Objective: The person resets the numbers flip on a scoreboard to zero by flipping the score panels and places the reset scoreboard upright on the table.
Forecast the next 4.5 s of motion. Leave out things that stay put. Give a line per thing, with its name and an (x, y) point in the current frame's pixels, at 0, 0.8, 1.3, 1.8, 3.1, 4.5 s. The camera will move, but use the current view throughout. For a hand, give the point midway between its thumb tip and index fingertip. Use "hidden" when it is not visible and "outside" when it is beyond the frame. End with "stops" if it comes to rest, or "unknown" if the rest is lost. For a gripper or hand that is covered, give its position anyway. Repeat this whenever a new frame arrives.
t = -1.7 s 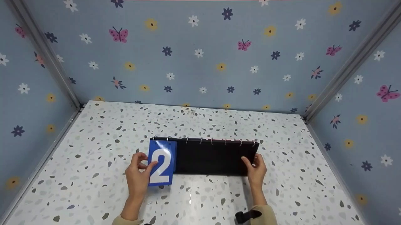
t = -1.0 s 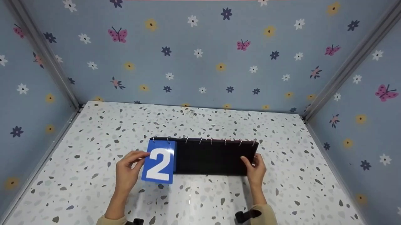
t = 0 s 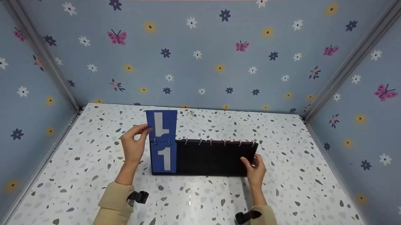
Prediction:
left hand: (145, 124) (149, 119) (144, 129) (150, 146) (151, 155) (145, 137)

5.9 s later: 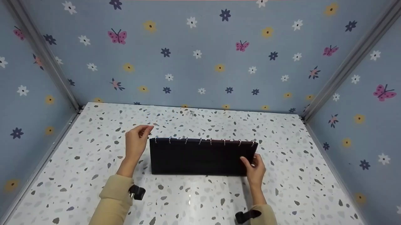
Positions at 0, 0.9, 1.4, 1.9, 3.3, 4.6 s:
flip scoreboard with red and blue number cards: (203, 157) (204, 157) (202, 160) (199, 164) (199, 161) (196, 156)
left hand: (148, 124) (150, 139) (157, 134) (162, 120) (201, 145) (190, 185)
right hand: (241, 153) (240, 154) (238, 167) (223, 187) (222, 190) (218, 172)

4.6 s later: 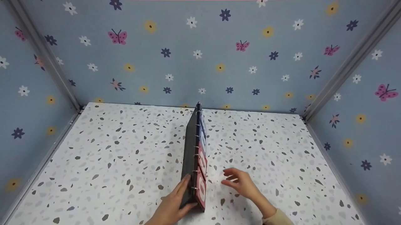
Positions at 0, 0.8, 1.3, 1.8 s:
flip scoreboard with red and blue number cards: (195, 156) (204, 162) (203, 161) (201, 158)
left hand: (189, 186) (169, 182) (158, 167) (141, 151)
right hand: (218, 172) (233, 141) (235, 133) (236, 137)

